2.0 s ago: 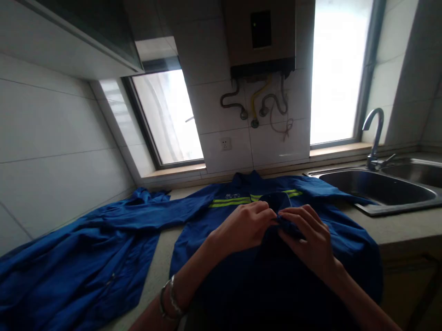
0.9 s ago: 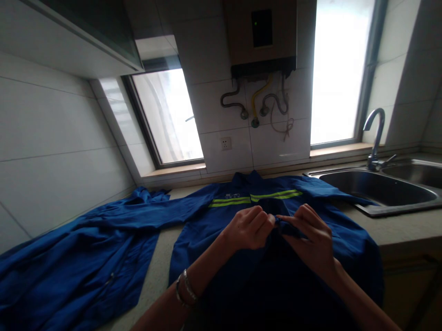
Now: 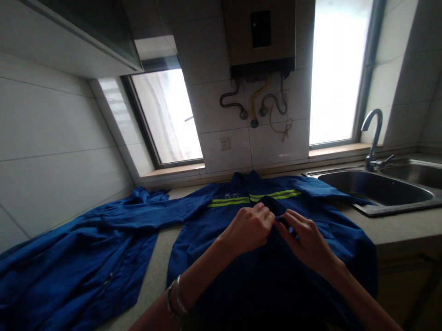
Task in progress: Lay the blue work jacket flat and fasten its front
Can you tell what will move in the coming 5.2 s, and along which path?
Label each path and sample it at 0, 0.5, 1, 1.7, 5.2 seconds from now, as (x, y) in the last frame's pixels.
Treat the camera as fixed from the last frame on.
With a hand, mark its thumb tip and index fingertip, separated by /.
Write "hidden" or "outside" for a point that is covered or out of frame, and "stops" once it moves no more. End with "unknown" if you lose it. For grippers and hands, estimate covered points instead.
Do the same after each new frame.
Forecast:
blue work jacket with yellow-green stripes: (268, 256) (268, 255) (268, 254) (250, 232) (203, 254)
left hand: (267, 225)/(269, 223) (274, 220)/(274, 220) (278, 234)/(277, 227) (221, 198)/(229, 202) unknown
right hand: (279, 226)/(283, 233) (285, 217)/(282, 221) (285, 232)/(274, 229) (265, 189)/(264, 189) (233, 198)/(238, 187)

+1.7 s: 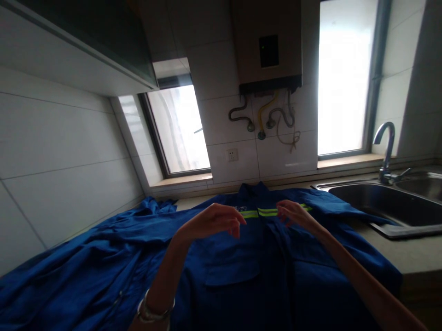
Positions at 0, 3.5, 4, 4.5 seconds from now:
blue work jacket with yellow-green stripes: (269, 262) (214, 276) (95, 254) (96, 265)
right hand: (278, 207)/(275, 206) (243, 214)/(248, 202) (170, 204)/(178, 190) (255, 219)/(252, 209)

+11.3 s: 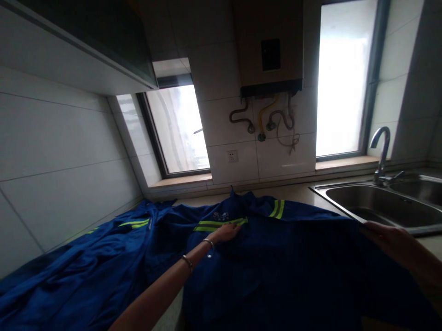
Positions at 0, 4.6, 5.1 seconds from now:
blue work jacket with yellow-green stripes: hidden (275, 266) (263, 260)

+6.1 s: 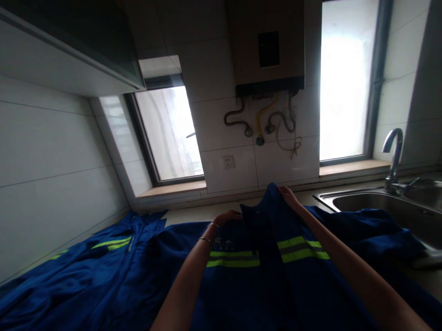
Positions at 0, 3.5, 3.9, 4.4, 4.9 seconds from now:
right hand: (278, 188)/(279, 192) (262, 212)/(264, 212) (261, 211)/(263, 208) (265, 218)/(264, 214) (275, 264)/(273, 245)

